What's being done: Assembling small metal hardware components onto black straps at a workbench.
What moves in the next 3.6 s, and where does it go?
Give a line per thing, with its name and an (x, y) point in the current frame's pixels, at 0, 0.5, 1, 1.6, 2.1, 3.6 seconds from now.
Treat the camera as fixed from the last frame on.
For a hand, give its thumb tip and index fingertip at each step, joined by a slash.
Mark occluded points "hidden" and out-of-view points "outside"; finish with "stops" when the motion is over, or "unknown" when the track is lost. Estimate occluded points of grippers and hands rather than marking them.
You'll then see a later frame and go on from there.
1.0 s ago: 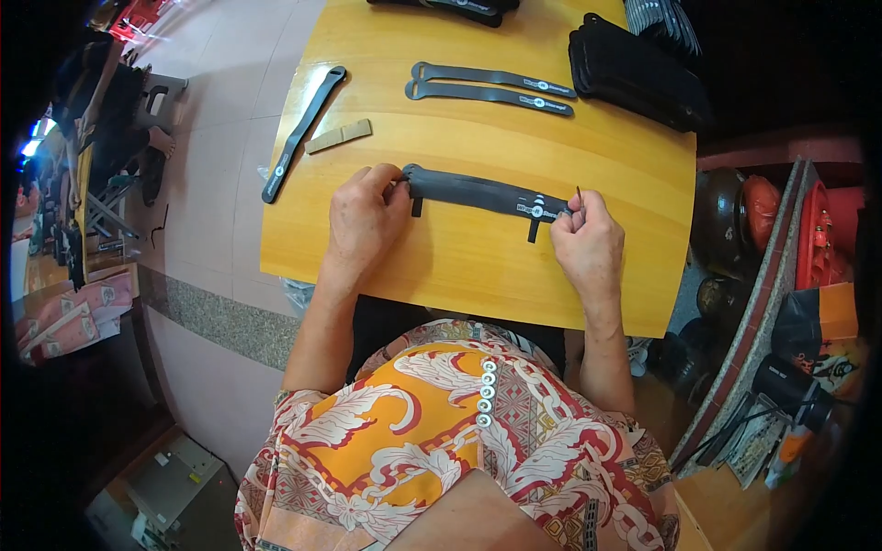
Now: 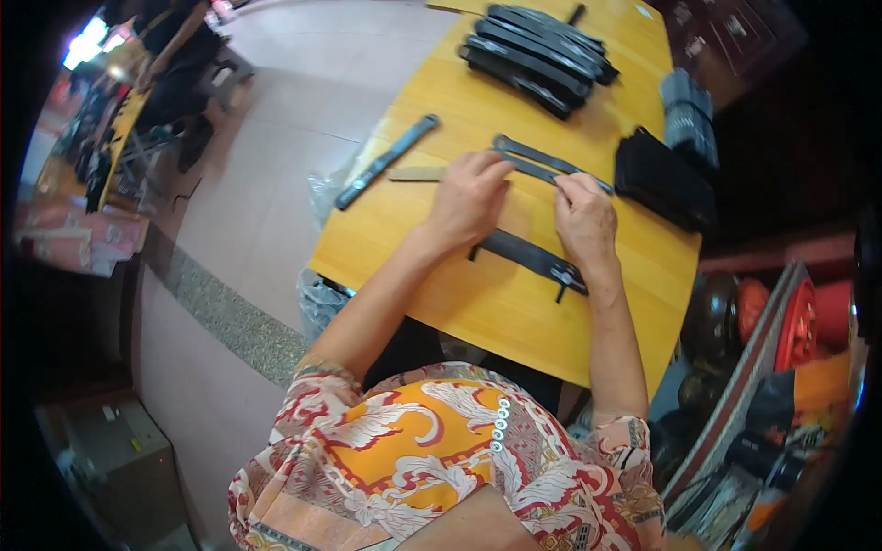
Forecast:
black strap with white logo and rounded eyelet end: (535, 171) (541, 195) (531, 196) (566, 254) (512, 301) (525, 275)
left hand: (507, 183)/(510, 167) (535, 172)/(528, 172) (528, 165)/(518, 169) (520, 163)/(518, 160) (491, 288)/(500, 282) (461, 244)/(459, 239)
right hand: (560, 191)/(557, 188) (556, 205)/(557, 199) (547, 207)/(548, 199) (577, 277)/(579, 267) (552, 319)/(557, 317) (588, 300)/(589, 297)

